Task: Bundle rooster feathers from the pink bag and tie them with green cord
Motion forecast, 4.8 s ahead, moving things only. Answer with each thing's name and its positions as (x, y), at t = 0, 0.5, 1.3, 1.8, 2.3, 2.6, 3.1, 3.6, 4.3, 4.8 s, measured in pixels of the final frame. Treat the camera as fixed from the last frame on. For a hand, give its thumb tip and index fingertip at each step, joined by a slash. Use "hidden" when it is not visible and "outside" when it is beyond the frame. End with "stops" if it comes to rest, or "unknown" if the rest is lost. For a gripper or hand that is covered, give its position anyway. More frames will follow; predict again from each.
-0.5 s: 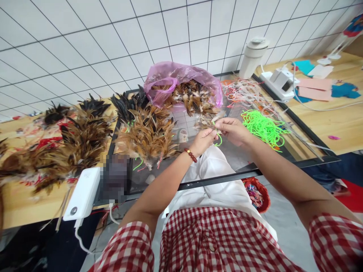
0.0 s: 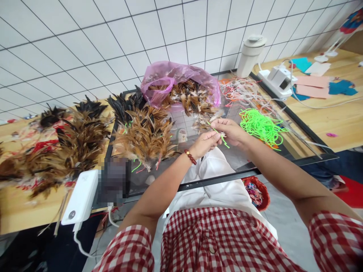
green cord: (218, 134) (203, 123) (208, 125) (214, 124) (218, 129) (208, 129) (208, 126) (204, 124) (203, 123) (205, 128)
small bunch of rooster feathers: (214, 137) (203, 130) (205, 133) (209, 134) (217, 139) (215, 139) (214, 135) (211, 134) (213, 130) (214, 134)
left hand: (224, 133)/(219, 143) (205, 118)/(204, 129) (210, 122)/(207, 131) (215, 129)/(215, 133) (225, 137)/(218, 144) (216, 131)/(216, 140) (212, 130)/(213, 132) (213, 128)/(211, 130) (213, 125)/(209, 124) (217, 128)/(212, 129)
right hand: (211, 125)/(213, 128) (207, 131)/(211, 134) (212, 125)/(212, 128) (219, 118)/(220, 120) (213, 126)/(213, 129) (213, 127)/(210, 123) (213, 129)/(216, 132) (214, 133)/(214, 134) (214, 124)/(212, 124) (212, 129)/(212, 131)

